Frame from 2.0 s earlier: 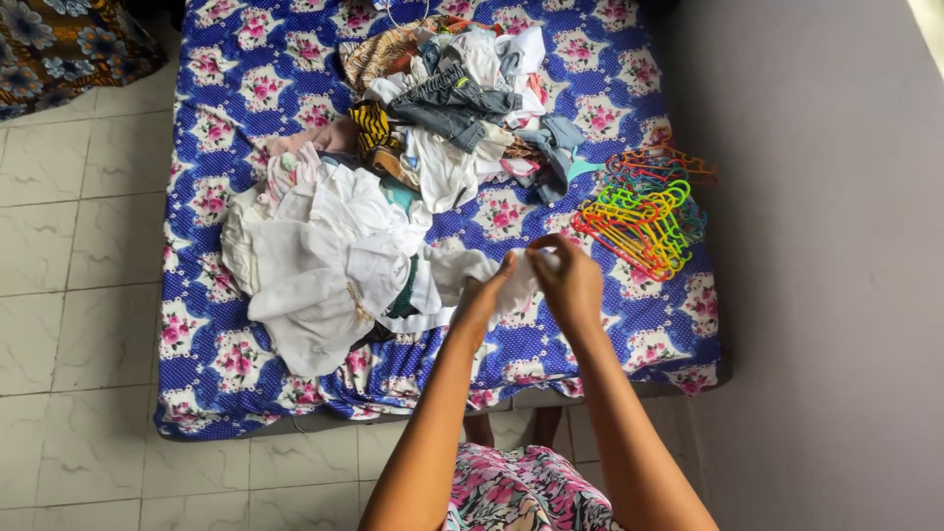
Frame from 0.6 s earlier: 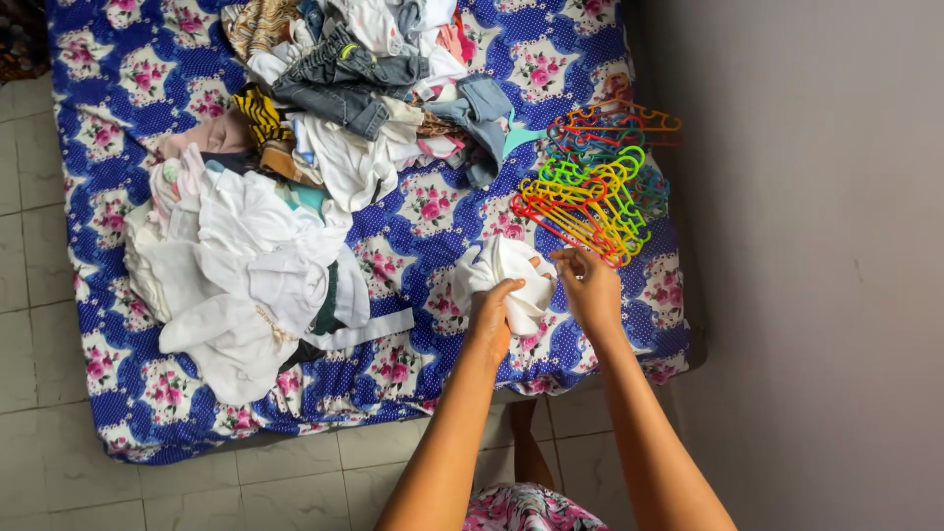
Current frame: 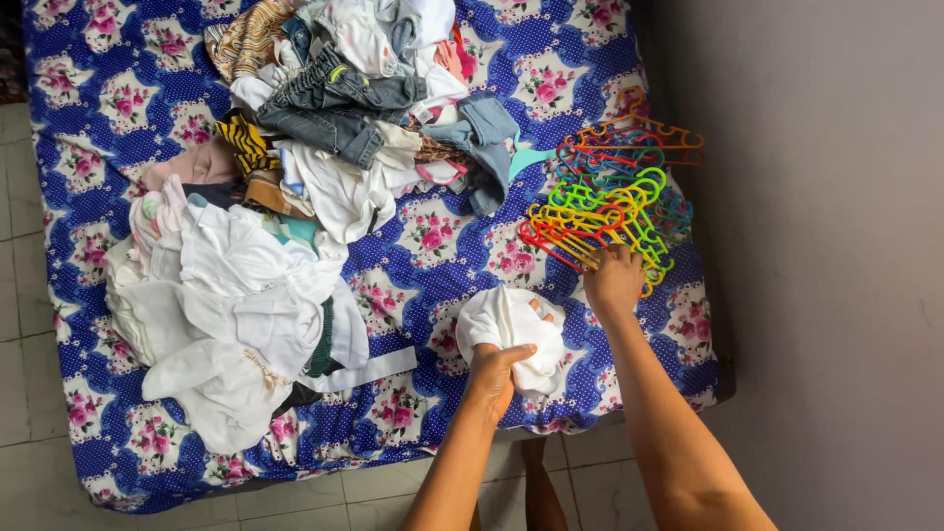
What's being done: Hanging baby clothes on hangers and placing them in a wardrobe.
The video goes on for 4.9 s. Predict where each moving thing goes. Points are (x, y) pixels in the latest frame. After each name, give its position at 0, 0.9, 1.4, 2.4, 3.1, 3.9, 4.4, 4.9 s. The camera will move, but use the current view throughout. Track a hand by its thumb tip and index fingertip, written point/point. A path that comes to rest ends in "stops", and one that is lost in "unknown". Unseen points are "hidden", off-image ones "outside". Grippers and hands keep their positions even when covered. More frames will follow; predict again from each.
white baby shirt: (510, 332) (460, 370) (348, 405) (297, 419) (339, 453) (347, 432) (372, 434) (379, 450)
red plastic hanger: (568, 243) (524, 289) (485, 265) (371, 316) (340, 305) (406, 293) (458, 287) hidden
left hand: (537, 351)/(527, 302) (461, 383)/(460, 337) (350, 414)/(376, 355) (334, 418)/(328, 382) (267, 430)/(278, 407) (336, 451)/(343, 427) (352, 479)/(363, 467) (342, 507)/(356, 495)
right hand: (592, 271)/(595, 253) (543, 311)/(536, 300) (452, 371)/(448, 351) (335, 457)/(359, 420) (401, 458)/(434, 425) (379, 412)/(383, 374) (368, 392)/(384, 339) (392, 367)/(407, 354)

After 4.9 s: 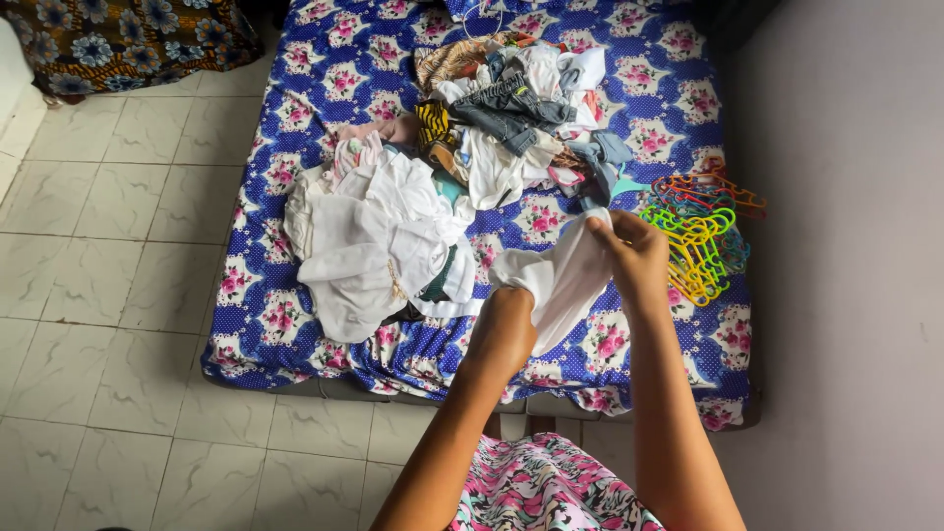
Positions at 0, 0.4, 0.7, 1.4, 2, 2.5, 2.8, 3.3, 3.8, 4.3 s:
white baby shirt: (558, 280) (569, 297) (580, 293) (524, 196) (516, 240) (514, 263) (529, 259) (542, 240) (533, 240) (530, 232)
red plastic hanger: hidden hidden hidden (500, 208) (479, 222) (510, 231) (534, 210) (573, 199) (579, 193) (523, 175)
left hand: (519, 316)/(528, 312) (520, 315)/(525, 312) (540, 314)/(523, 310) (492, 212)/(497, 200) (456, 212)/(453, 193) (513, 220)/(487, 207) (507, 197)/(481, 167) (485, 199)/(495, 185) (497, 223)/(489, 168) (487, 201)/(487, 175)
right hand: (592, 220)/(591, 227) (625, 222)/(618, 223) (636, 223)/(632, 231) (594, 253)/(597, 241) (585, 290)/(595, 286) (521, 263)/(524, 235) (550, 227)/(540, 209) (578, 209)/(583, 196) (579, 199)/(585, 191) (594, 228)/(626, 188)

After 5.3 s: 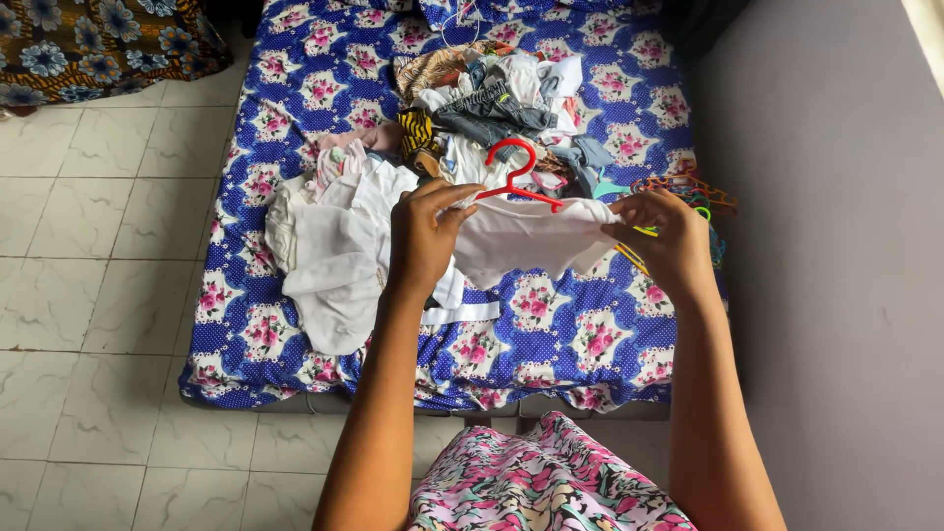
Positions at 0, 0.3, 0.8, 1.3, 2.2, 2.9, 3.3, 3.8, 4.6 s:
white baby shirt: (528, 240) (535, 241) (536, 250) (525, 266) (533, 252) (554, 254) (551, 256) (555, 239) (544, 217)
red plastic hanger: (512, 189) (510, 179) (548, 202) (547, 211) (561, 203) (571, 207) (565, 198) (571, 189) (591, 161)
left hand: (473, 209)/(480, 182) (474, 204)/(476, 178) (498, 216)/(502, 192) (490, 230)/(492, 203) (443, 203)/(447, 191) (518, 222)/(525, 195) (509, 216)/(507, 201) (513, 208)/(510, 189) (474, 210)/(471, 161)
right hand: (607, 231)/(617, 207) (610, 232)/(628, 205) (567, 208)/(565, 189) (557, 190)/(552, 185) (582, 172)/(572, 172) (589, 176)/(579, 175) (607, 207)/(610, 178) (597, 213)/(605, 174) (607, 170)/(607, 150)

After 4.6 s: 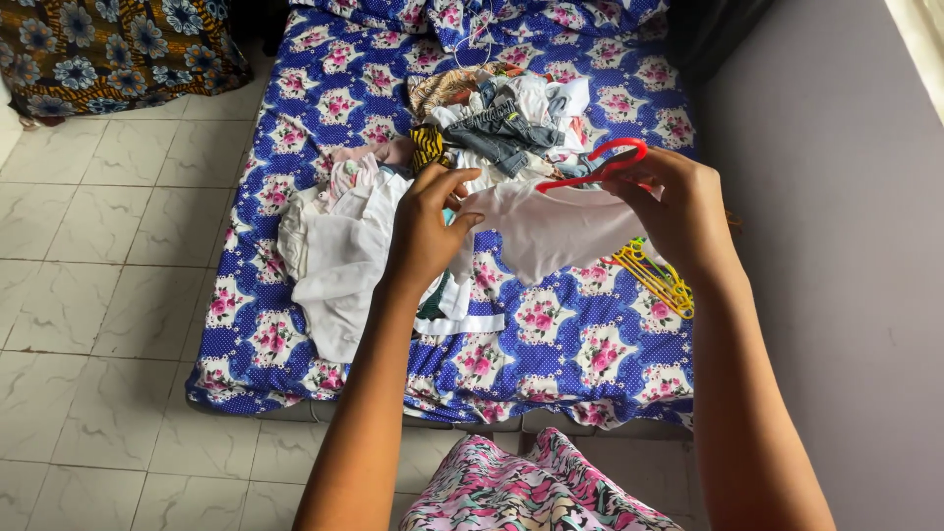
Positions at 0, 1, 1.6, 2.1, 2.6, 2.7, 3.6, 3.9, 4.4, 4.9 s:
white baby shirt: (549, 229) (533, 206) (536, 188) (500, 206) (500, 227) (502, 229) (486, 223) (432, 259) (327, 351) (256, 397)
red plastic hanger: (594, 176) (593, 122) (583, 101) (544, 142) (520, 160) (522, 158) (483, 161) (422, 192) (302, 285) (202, 340)
left hand: (482, 221)/(479, 174) (459, 219)/(464, 212) (491, 231)/(471, 242) (379, 228)/(376, 215) (463, 192)/(466, 171) (462, 186)/(469, 167) (438, 215)/(425, 197) (379, 250)/(366, 232) (269, 350)/(251, 333) (178, 436)/(125, 422)
right hand: (610, 184)/(610, 165) (605, 131)/(609, 120) (601, 110)/(595, 96) (555, 150)/(557, 135) (528, 167)/(530, 150) (535, 165)/(534, 151) (513, 183)/(499, 149) (470, 206)/(461, 186) (356, 286)/(346, 268) (268, 321)/(255, 304)

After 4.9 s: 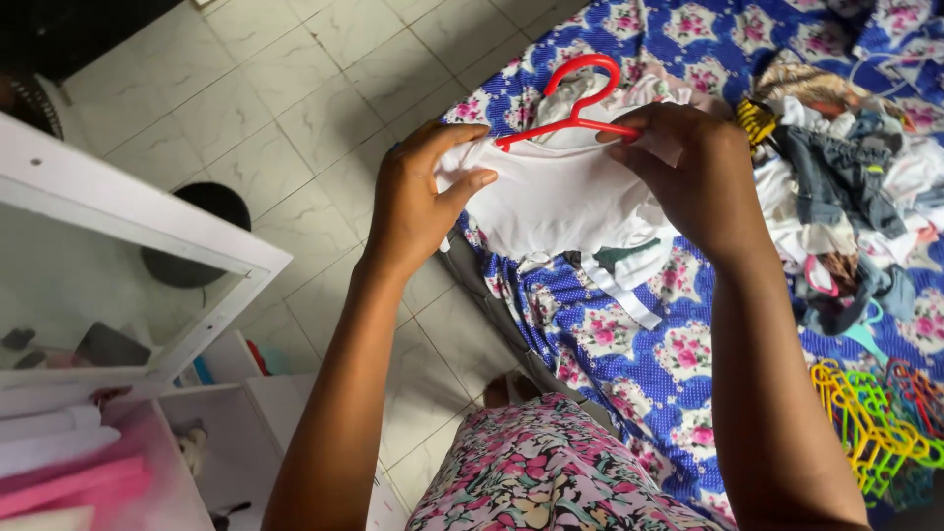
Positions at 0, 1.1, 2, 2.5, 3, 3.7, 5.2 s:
white baby shirt: (558, 199) (399, 273) (204, 410) (176, 430) (120, 490) outside outside
red plastic hanger: (574, 121) (384, 212) (176, 348) (138, 362) (79, 450) outside outside
left hand: (492, 174)/(483, 131) (316, 283)/(308, 257) (124, 442)/(102, 422) (100, 469)/(70, 448) outside outside outside
right hand: (619, 152)/(625, 130) (437, 215)/(419, 194) (253, 334)/(225, 308) (182, 349)/(158, 347) (123, 429)/(119, 422) outside outside

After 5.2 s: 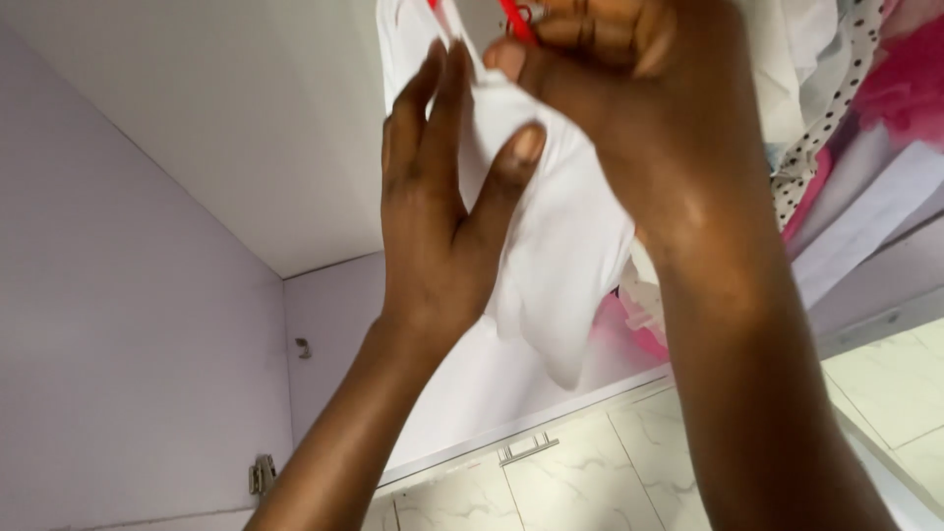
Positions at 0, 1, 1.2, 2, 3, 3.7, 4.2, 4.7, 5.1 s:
white baby shirt: (546, 221) (579, 149) (586, 137) (553, 145) (626, 223) stops
left hand: (528, 141)/(447, 62) (568, 13)/outside (580, 42)/outside (544, 255)/(522, 217) (561, 413)/(576, 323) (735, 516)/(719, 397) outside/(844, 437) outside/(942, 500) outside
right hand: (509, 52)/(551, 70) (576, 108)/(574, 98) (587, 106)/(577, 93) (552, 257)/(549, 227) (808, 422)/(670, 326) outside/(811, 407) outside/(933, 468) outside outside

